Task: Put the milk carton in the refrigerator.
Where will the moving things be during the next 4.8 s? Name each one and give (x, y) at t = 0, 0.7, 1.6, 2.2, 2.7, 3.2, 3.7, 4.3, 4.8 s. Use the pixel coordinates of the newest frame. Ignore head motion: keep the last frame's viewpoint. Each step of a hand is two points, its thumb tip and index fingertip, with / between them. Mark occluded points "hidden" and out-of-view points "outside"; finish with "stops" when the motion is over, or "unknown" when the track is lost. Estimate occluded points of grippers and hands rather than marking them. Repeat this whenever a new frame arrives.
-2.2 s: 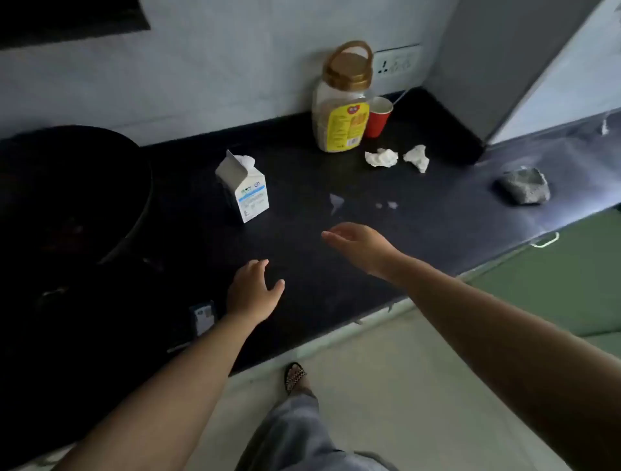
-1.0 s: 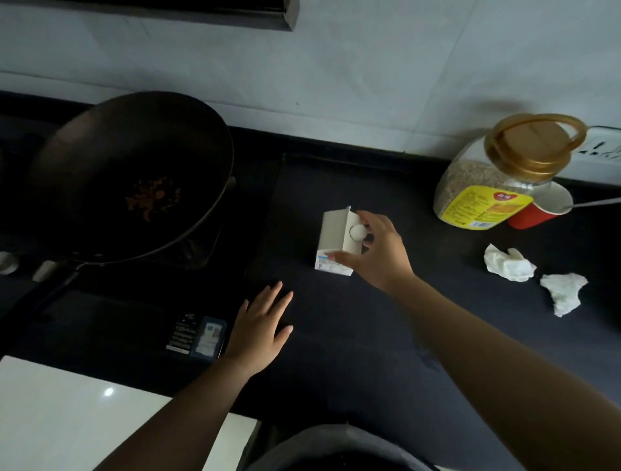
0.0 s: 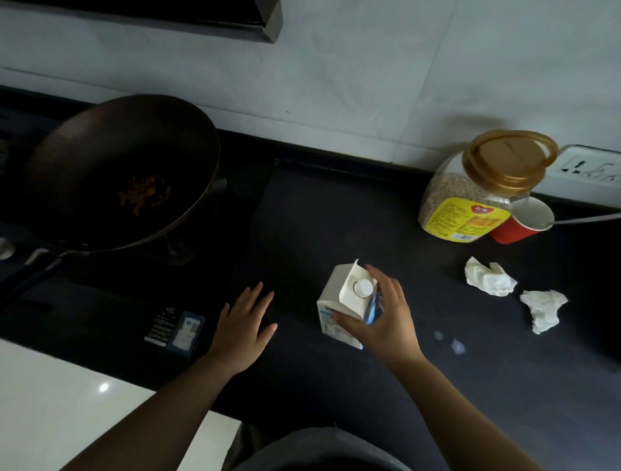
white and blue milk carton: (347, 302) (220, 469) hidden hidden hidden hidden hidden hidden hidden
left hand: (274, 322)/(270, 290) outside/(184, 453) unknown
right hand: (335, 319)/(365, 267) (229, 454)/(226, 370) unknown

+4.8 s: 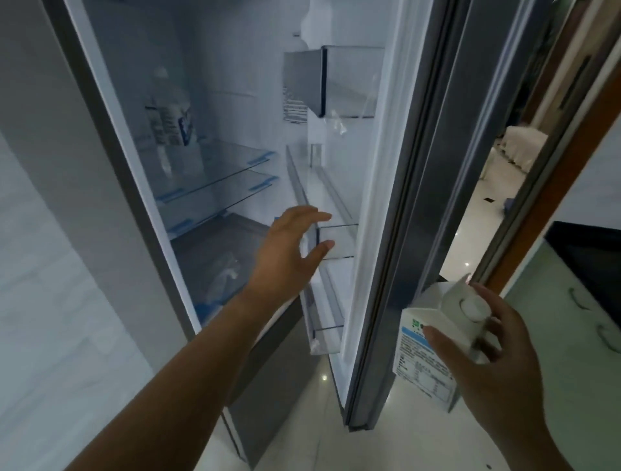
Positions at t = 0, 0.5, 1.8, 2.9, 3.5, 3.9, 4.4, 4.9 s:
white and blue milk carton: (440, 342) (500, 286) (479, 190) (243, 132) (160, 133) (165, 133) (159, 129) (159, 131)
grey upper refrigerator door: (388, 194) (433, 169) (436, 127) (328, 174) stops
left hand: (330, 244)/(330, 221) (402, 226)/(404, 206) (436, 185)/(437, 174) (156, 163)/(115, 142) (134, 143)/(79, 113) (132, 146)/(82, 118) (128, 152)/(75, 123) (132, 148)/(73, 122)
right hand: (428, 340)/(465, 289) (459, 307)/(487, 264) (461, 214)/(487, 197) (210, 162)/(213, 131) (127, 151)/(125, 127) (142, 170)/(137, 134) (133, 170)/(133, 131) (131, 170)/(134, 127)

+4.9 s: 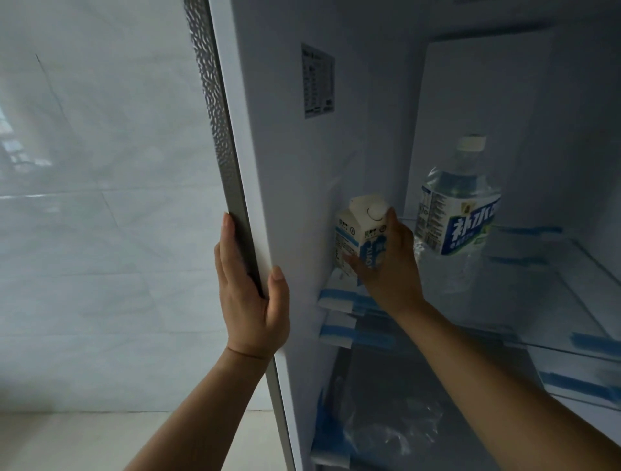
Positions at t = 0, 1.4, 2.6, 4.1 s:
white and blue milk carton: (362, 238) outside outside hidden
grey upper refrigerator door: outside outside hidden (385, 470)

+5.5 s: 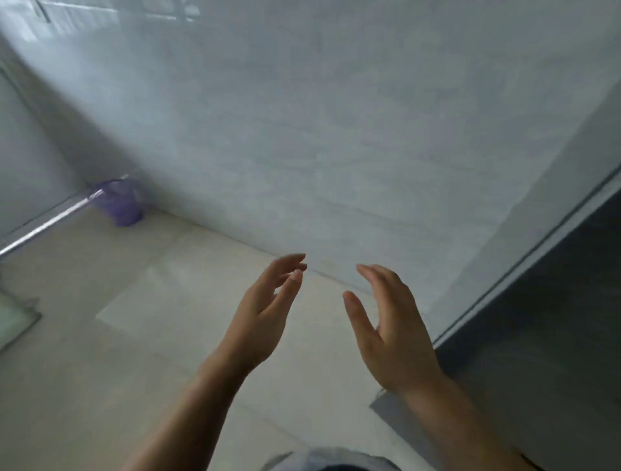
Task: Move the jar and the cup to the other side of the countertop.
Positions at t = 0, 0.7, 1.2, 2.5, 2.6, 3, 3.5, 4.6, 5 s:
left hand: (300, 276)/(313, 258) outside outside unknown
right hand: (346, 292)/(351, 265) outside outside unknown

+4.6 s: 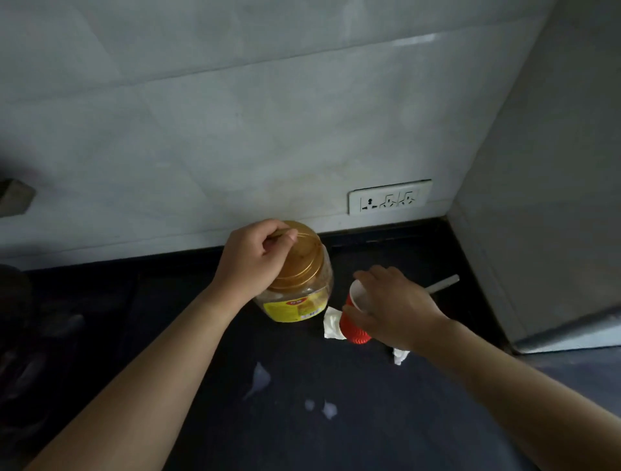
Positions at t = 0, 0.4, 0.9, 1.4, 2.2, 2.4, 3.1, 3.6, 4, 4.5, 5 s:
jar with gold lid and yellow label: (294, 275) (262, 372) outside outside outside outside outside outside outside outside outside
red paper cup: (357, 315) (347, 403) outside outside outside outside outside outside outside outside outside
metal spoon: (435, 287) (449, 392) outside outside outside outside outside outside outside outside outside
left hand: (293, 231)/(298, 237) (217, 382)/(230, 377) outside unknown
right hand: (342, 304)/(351, 267) (320, 445)/(325, 376) outside outside outside outside outside outside outside outside outside

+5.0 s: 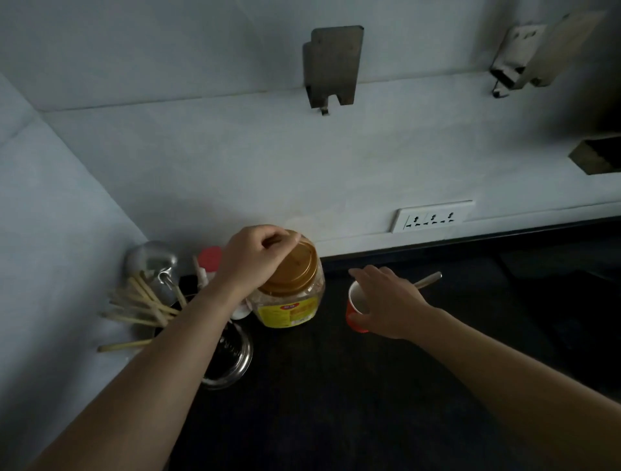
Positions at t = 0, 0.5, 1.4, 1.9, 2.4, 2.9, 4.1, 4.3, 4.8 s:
red paper cup: (359, 307) (340, 278) (341, 278) (341, 278) (341, 278) (341, 278) (341, 278) (341, 278) hidden
metal spoon: (424, 283) (391, 259) (368, 264) (363, 261) (367, 268) (215, 288) (149, 308) (171, 320) (191, 335)
left hand: (300, 234)/(296, 241) (301, 253)/(276, 235) (300, 255)/(277, 234) (283, 261)/(273, 224) (285, 262)/(273, 236) (140, 274)/(146, 275) (137, 302)/(143, 293) (169, 316)/(175, 309) (198, 336)/(195, 311)
right hand: (346, 316)/(347, 267) (331, 288)/(335, 256) (367, 258)/(367, 240) (378, 250)/(372, 259) (408, 267)/(394, 263) (291, 282)/(288, 263) (259, 285)/(248, 226) (259, 285)/(248, 226) (275, 286)/(266, 226)

